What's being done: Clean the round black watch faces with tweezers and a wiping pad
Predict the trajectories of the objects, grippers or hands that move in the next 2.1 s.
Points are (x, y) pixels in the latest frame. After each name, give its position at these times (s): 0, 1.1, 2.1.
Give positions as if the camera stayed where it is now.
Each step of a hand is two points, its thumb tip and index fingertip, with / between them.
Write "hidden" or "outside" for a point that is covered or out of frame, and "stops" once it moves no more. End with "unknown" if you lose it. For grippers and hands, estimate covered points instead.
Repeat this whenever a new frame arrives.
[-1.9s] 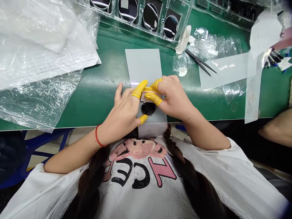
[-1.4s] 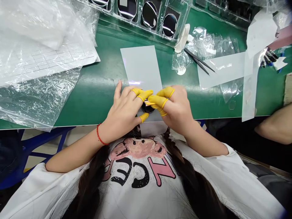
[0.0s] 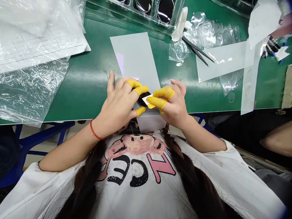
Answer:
white wiping pad with yellow edge: (149, 102) (159, 96) (147, 86)
left hand: (143, 104)/(148, 92) (144, 105)/(145, 90) (145, 102)/(147, 72)
right hand: (157, 101)/(148, 104) (158, 95)/(158, 95) (148, 83)/(148, 86)

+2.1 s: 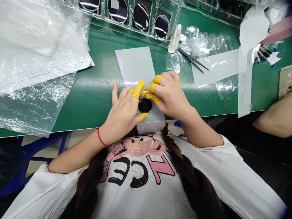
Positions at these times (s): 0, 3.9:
white wiping pad with yellow edge: (146, 94) (168, 83)
wide translucent film sheet: (139, 86) (149, 93)
left hand: (145, 110)/(146, 84) (143, 116)/(156, 98)
right hand: (147, 92)/(148, 94) (201, 120)/(186, 123)

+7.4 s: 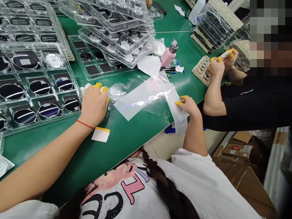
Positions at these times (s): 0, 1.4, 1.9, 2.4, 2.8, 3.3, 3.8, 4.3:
wide translucent film sheet: (177, 109) hidden (148, 97) (157, 112) (147, 120) (144, 117) (142, 115) (140, 112)
translucent film strip: (136, 100) (122, 96) (114, 95) (93, 92) hidden hidden hidden hidden
narrow translucent film strip: (166, 83) hidden (122, 77) (133, 65) hidden hidden hidden hidden
crinkled clear plastic film: (154, 97) (154, 97) (136, 102) (138, 107) (134, 110) (131, 105) (146, 99) (158, 102)
crumpled white cloth: (86, 89) hidden hidden hidden (82, 98) stops
left hand: (108, 98)/(107, 94) (109, 95)/(116, 86) unknown

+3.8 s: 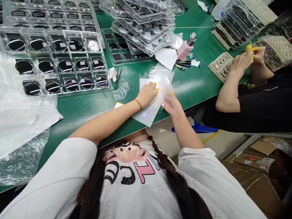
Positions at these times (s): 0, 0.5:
crinkled clear plastic film: (161, 84) (171, 87)
left hand: (155, 91)/(156, 92) (127, 88)/(133, 75)
right hand: (163, 88)/(159, 87) (180, 79)/(163, 83)

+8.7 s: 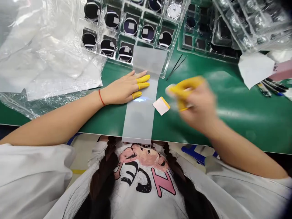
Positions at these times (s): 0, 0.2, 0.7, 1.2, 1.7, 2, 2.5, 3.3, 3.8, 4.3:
crumpled white cloth: (172, 92) (166, 94) (156, 97) (167, 108) (157, 99) (134, 107) (135, 92) (154, 91) (155, 82) (156, 83)
long translucent film sheet: (143, 96) (144, 96) (144, 96) (140, 93) (136, 120) (139, 115) stops
left hand: (141, 92)/(150, 85) (141, 95)/(149, 85) (140, 95)/(150, 85) (139, 107)/(146, 91) (136, 137)/(141, 123) (133, 136)/(143, 126) (131, 133)/(144, 126) (131, 134)/(144, 127) (132, 131)/(144, 126) (133, 131)/(144, 125)
right hand: (165, 104)/(155, 103) (151, 100)/(140, 98) (157, 98)/(150, 96) (167, 108)/(160, 106) (155, 103)/(147, 97) (135, 102)/(132, 102) (136, 92)/(134, 95) (152, 92)/(145, 93) (157, 84)/(150, 85) (161, 84)/(156, 87)

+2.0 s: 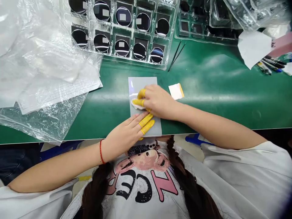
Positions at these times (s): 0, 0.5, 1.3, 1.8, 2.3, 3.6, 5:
crumpled white cloth: (138, 105) (137, 89) (158, 85) (157, 75) (157, 77) (192, 55) (192, 55)
round black watch face with silver back: outside outside outside outside outside outside (145, 96)
left hand: (142, 135)/(150, 123) (140, 133)/(152, 123) (141, 133)/(152, 124) (142, 130)/(152, 122) (142, 130)/(152, 122) (152, 125)/(162, 123) (148, 108)/(146, 88)
right hand: (139, 100)/(135, 100) (138, 88)/(136, 92) (157, 86)/(149, 89) (160, 77)/(151, 79) (162, 77)/(157, 81) outside (185, 67)/(185, 68)

